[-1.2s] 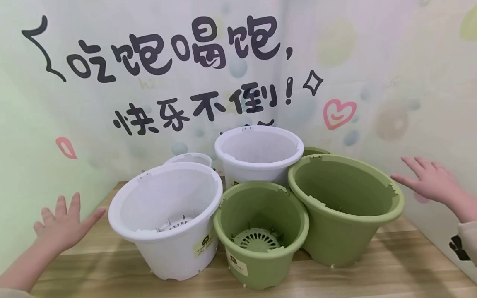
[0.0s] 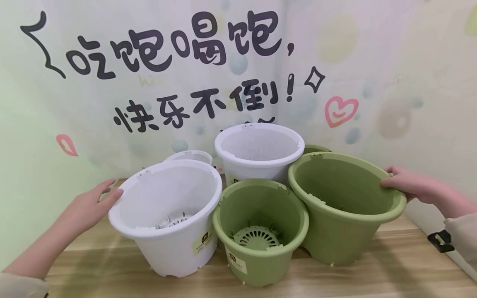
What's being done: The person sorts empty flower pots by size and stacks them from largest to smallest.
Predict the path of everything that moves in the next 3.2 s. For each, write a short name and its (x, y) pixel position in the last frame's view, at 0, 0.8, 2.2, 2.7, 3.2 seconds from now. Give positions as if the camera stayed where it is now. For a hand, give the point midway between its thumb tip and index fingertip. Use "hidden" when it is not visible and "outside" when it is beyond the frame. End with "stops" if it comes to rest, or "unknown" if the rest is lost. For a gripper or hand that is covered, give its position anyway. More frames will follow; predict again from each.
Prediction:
large green flower pot: (345, 206) (347, 206) hidden (352, 109) hidden

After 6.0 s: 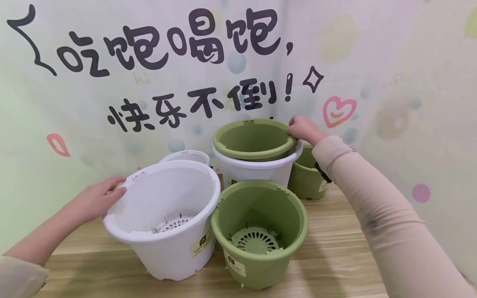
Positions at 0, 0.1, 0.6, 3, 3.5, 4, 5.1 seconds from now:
large white flower pot: (166, 219) (166, 219) (166, 219) hidden hidden (151, 163) (202, 97)
right hand: (290, 132) (290, 131) (291, 133) (299, 139) stops

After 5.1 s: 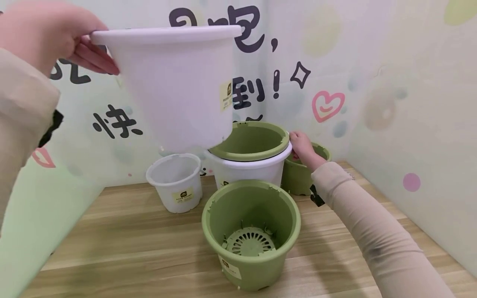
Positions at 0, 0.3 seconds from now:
large white flower pot: (185, 99) (198, 80)

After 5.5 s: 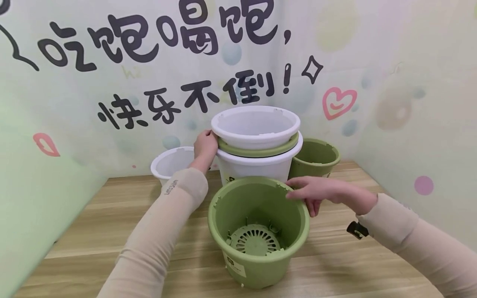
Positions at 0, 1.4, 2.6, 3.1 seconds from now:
medium green flower pot: (258, 231) (268, 228) (276, 137) (265, 87)
right hand: (284, 192) (296, 187) (323, 95) (319, 40)

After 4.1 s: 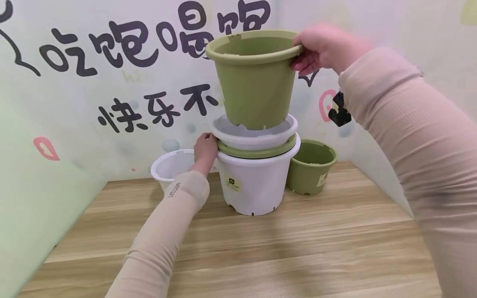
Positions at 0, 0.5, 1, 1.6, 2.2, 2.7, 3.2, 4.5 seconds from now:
medium green flower pot: (256, 79) (255, 100) (253, 115) (253, 121) stops
right hand: (291, 50) (284, 81) (281, 110) (282, 121) (288, 121) (285, 123) stops

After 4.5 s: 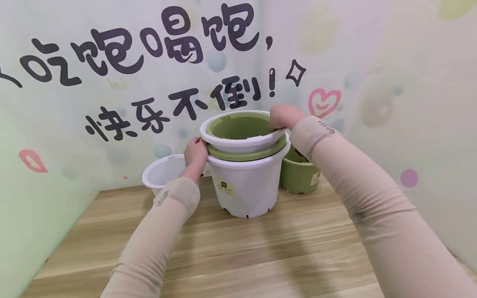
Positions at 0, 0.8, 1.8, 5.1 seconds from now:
small green flower pot: (300, 172) (300, 172) (301, 166) (291, 82)
right hand: (276, 127) (289, 117) (324, 148) (323, 56)

